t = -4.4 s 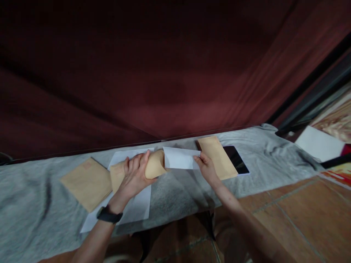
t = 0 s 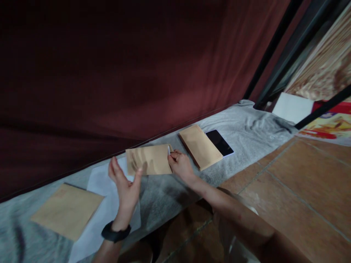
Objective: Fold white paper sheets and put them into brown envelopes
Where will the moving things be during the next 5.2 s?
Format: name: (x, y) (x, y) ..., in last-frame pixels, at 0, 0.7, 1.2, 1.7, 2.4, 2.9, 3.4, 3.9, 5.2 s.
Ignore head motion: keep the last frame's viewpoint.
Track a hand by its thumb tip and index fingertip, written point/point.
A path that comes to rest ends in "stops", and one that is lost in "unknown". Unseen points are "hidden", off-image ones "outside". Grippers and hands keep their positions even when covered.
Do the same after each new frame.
brown envelope: (150, 160) (138, 168) (135, 170) (139, 167) (141, 166) (141, 166) (147, 164) (154, 179) (161, 177)
left hand: (144, 169)/(115, 158) (148, 173)/(149, 171) (149, 174)/(150, 170) (154, 173)/(152, 169) (158, 175)/(155, 173) (158, 175)/(155, 171) (138, 170)/(138, 167) (139, 170)/(133, 165) (166, 165)/(164, 155)
right hand: (169, 156)/(167, 164) (162, 163)/(161, 170) (158, 164)/(152, 161) (163, 159)/(159, 153) (167, 157)/(167, 145) (167, 156)/(163, 152) (168, 163)/(168, 160) (173, 174)/(175, 173) (178, 173)/(180, 174)

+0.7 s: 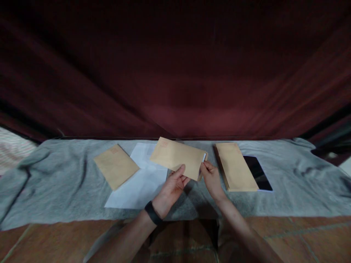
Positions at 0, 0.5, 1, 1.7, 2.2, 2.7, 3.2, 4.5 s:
brown envelope: (178, 158) (175, 158) (179, 157) (181, 157) (180, 158) (184, 158) (186, 174) (187, 175)
left hand: (185, 167)/(185, 165) (184, 167)/(185, 164) (188, 169)/(187, 164) (189, 172)/(188, 169) (190, 172)/(188, 168) (176, 159)/(176, 157) (176, 160)/(172, 153) (196, 167)/(196, 156)
right hand: (201, 164)/(197, 170) (197, 163)/(192, 158) (202, 161)/(199, 154) (205, 160)/(208, 150) (205, 160)/(202, 154) (204, 166)/(203, 163) (204, 178)/(204, 178) (205, 180)/(205, 182)

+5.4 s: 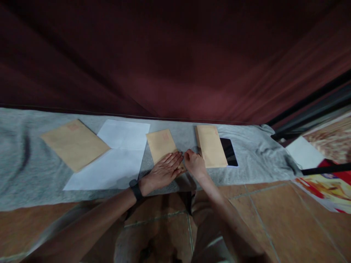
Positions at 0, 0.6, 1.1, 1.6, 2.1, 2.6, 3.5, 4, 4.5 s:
left hand: (180, 171)/(183, 159) (176, 180)/(184, 173) (172, 180)/(178, 178) (169, 177)/(176, 175) (171, 178)/(177, 177) unknown
right hand: (186, 155)/(185, 156) (179, 150)/(178, 147) (177, 150)/(178, 156) (184, 152)/(182, 154) (165, 157)/(162, 148) (169, 145)/(172, 135) (171, 168)/(172, 153) (176, 170)/(176, 154) (175, 183)/(171, 168)

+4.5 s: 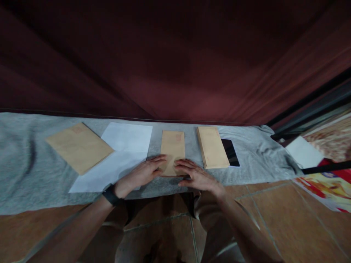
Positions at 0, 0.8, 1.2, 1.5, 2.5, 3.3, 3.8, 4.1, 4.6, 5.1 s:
brown envelope: (173, 152) (173, 151) (173, 151) (173, 152) (174, 154) (174, 152) (184, 146) (176, 151) (170, 152) (170, 151)
left hand: (161, 171)/(168, 163) (163, 171)/(165, 169) (162, 171)/(167, 164) (161, 172)/(167, 164) (168, 188)/(167, 172) (167, 169)/(163, 155) (175, 168)/(175, 162) (177, 172)/(174, 164) (164, 171)/(164, 156) (184, 163)/(184, 151)
right hand: (179, 184)/(175, 169) (179, 173)/(174, 168) (165, 194)/(166, 173) (172, 191)/(173, 171) (182, 185)/(184, 171) (170, 177)/(171, 165) (193, 162)/(189, 160) (184, 167)/(183, 166) (183, 169)/(182, 160) (174, 176)/(177, 163)

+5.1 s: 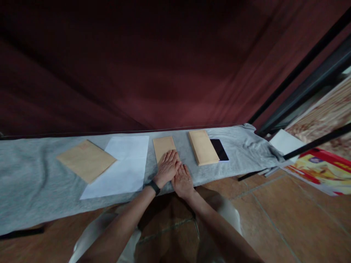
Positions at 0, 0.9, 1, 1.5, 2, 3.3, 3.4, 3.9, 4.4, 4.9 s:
left hand: (179, 163)/(179, 153) (173, 154)/(176, 146) (173, 158)/(177, 150) (176, 179)/(180, 168) (180, 189)/(179, 172) (182, 193)/(178, 173) (182, 193)/(178, 173) (182, 193)/(179, 174) (181, 192)/(178, 173) (179, 189)/(175, 172)
right hand: (172, 176)/(173, 165) (175, 171)/(174, 163) (177, 171)/(175, 162) (182, 167)/(180, 161) (181, 167)/(178, 162) (161, 157)/(159, 149) (160, 154)/(159, 146) (161, 147)/(163, 140) (174, 155)/(177, 147) (179, 164)/(178, 161)

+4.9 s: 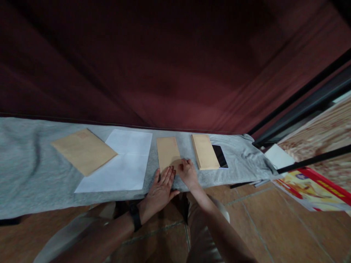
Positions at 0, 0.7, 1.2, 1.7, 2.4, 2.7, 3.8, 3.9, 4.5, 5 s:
brown envelope: (169, 156) (172, 151) (201, 143) (206, 146) (174, 156) stops
left hand: (179, 191)/(176, 173) (174, 175)/(172, 159) (173, 173)/(173, 159) (174, 175)/(175, 163) (175, 169)/(178, 159) (180, 168)/(181, 159) (182, 160)/(183, 150) (182, 162)/(183, 153) (185, 177)/(187, 166) (185, 188)/(186, 178)
right hand: (181, 166)/(179, 162) (182, 163)/(183, 161) (211, 155)/(210, 153) (217, 157)/(215, 156) (187, 169)/(186, 168) (185, 171)/(187, 167) (187, 170)/(186, 166) (187, 170)/(186, 166) (189, 167)/(187, 166) (182, 164)/(177, 162)

